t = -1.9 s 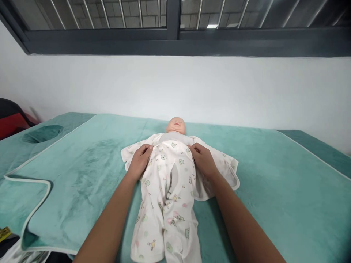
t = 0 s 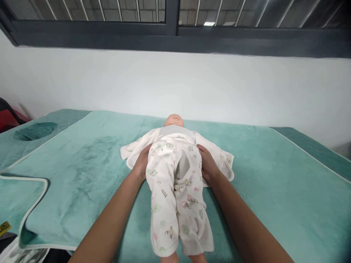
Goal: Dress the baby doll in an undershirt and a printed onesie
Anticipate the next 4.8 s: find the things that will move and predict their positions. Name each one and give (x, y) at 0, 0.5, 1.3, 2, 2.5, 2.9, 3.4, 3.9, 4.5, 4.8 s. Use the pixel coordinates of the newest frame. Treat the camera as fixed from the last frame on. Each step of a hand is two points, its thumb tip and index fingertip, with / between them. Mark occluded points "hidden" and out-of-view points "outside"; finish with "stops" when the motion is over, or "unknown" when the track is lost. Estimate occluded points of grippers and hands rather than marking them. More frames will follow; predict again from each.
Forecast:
white printed baby pants: (175, 188) (171, 189) (171, 190) (170, 184) (171, 183) stops
left hand: (163, 151)/(163, 150) (154, 151)/(157, 147) (158, 141)/(157, 146) (158, 136)/(156, 139) (157, 135)/(159, 136) (159, 129)/(159, 132) (158, 135)/(157, 139) (155, 137)/(156, 140) (156, 152)/(160, 150) (158, 155)/(162, 151)
right hand: (191, 151)/(199, 155) (194, 152)/(193, 151) (183, 146)/(186, 146) (184, 136)/(188, 140) (183, 138)/(187, 141) (184, 135)/(187, 140) (185, 135)/(189, 143) (189, 148)/(192, 152) (191, 159)/(189, 156) (191, 156)/(185, 151)

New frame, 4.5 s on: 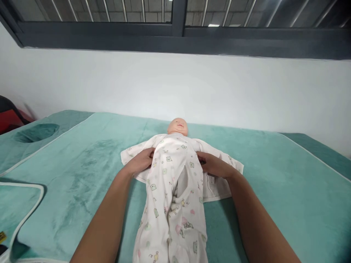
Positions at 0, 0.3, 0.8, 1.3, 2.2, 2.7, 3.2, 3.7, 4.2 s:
white printed baby pants: (174, 193) (177, 194) (181, 193) (180, 193) (185, 192) (184, 192) (184, 192) (183, 193) (181, 193)
left hand: (159, 160)/(163, 157) (161, 164)/(165, 159) (163, 166)/(166, 167) (165, 166)/(168, 158) (169, 168)/(173, 162) (172, 165)/(172, 160) (169, 170)/(171, 160) (170, 167)/(172, 160) (170, 163)/(171, 156)
right hand: (197, 169)/(194, 165) (197, 166)/(190, 159) (196, 163)/(189, 157) (195, 162)/(187, 153) (195, 158)/(190, 145) (193, 159)/(189, 147) (195, 156)/(189, 147) (194, 159)/(188, 147) (194, 160)/(188, 149)

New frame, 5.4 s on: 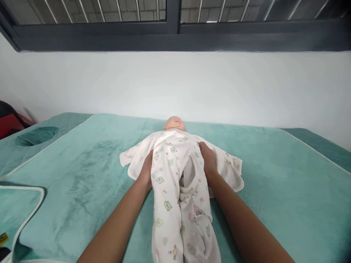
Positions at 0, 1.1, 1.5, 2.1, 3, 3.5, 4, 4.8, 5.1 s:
white printed baby pants: (179, 191) (175, 187) (177, 188) (176, 194) (174, 202) (174, 204) (174, 206) (179, 197) (178, 199)
left hand: (161, 152)/(166, 153) (161, 133)/(158, 137) (157, 141)/(160, 138) outside/(171, 258) outside unknown
right hand: (196, 152)/(195, 150) (184, 133)/(188, 137) (193, 139)/(191, 137) (209, 256)/(203, 250) outside unknown

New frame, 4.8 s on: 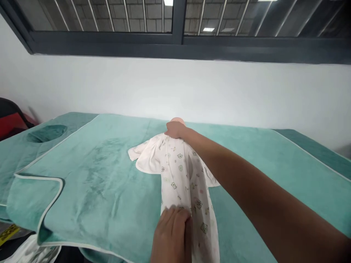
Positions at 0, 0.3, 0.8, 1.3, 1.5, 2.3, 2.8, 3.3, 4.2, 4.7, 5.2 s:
white printed baby shirt: (152, 156) (152, 156) (152, 156) (152, 156) (152, 156) (212, 161) (189, 151) (180, 150) (180, 156) stops
left hand: (184, 219)/(189, 222) (158, 191)/(162, 185) (161, 176)/(166, 172) (158, 179)/(165, 175) (156, 185)/(163, 182) (141, 162)/(140, 163) (140, 162)/(140, 161) (177, 155)/(180, 153) (177, 127)/(177, 128) (175, 127)/(176, 129) (178, 128)/(178, 129)
right hand: (165, 135)/(168, 134) (185, 134)/(182, 134) (202, 183)/(198, 185) (209, 183)/(202, 188) (208, 186)/(202, 190) (220, 151)/(224, 155) (192, 173)/(191, 171) (188, 167)/(189, 175) (187, 126)/(186, 131) (183, 125)/(182, 128) (182, 126)/(181, 129)

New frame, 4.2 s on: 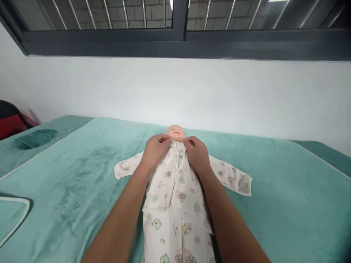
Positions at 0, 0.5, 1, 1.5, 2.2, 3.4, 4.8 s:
left hand: (173, 140)/(174, 141) (170, 140)/(172, 142) (173, 142)/(174, 143) (173, 140)/(172, 145) (171, 143)/(172, 140) (170, 146)/(173, 142) (172, 154)/(172, 156)
right hand: (186, 140)/(185, 146) (181, 138)/(179, 142) (179, 140)/(178, 142) (175, 144)/(173, 144) (174, 148)/(172, 150) (176, 148)/(175, 147) (175, 163)/(180, 161)

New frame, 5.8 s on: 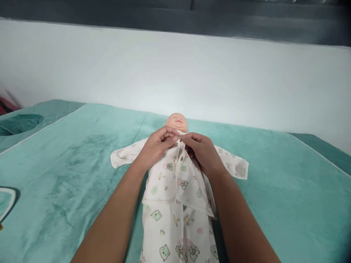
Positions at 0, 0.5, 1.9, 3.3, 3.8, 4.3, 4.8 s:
left hand: (180, 138)/(179, 137) (180, 138)/(179, 137) (174, 143)/(174, 146) (182, 163)/(176, 165) (183, 161)/(176, 165) (182, 159)/(174, 164) (178, 158)/(174, 162)
right hand: (182, 137)/(182, 144) (182, 142)/(180, 144) (175, 152)/(189, 161) (182, 156)/(185, 164) (185, 157)/(184, 165) (179, 164)/(182, 160) (180, 163)/(181, 159)

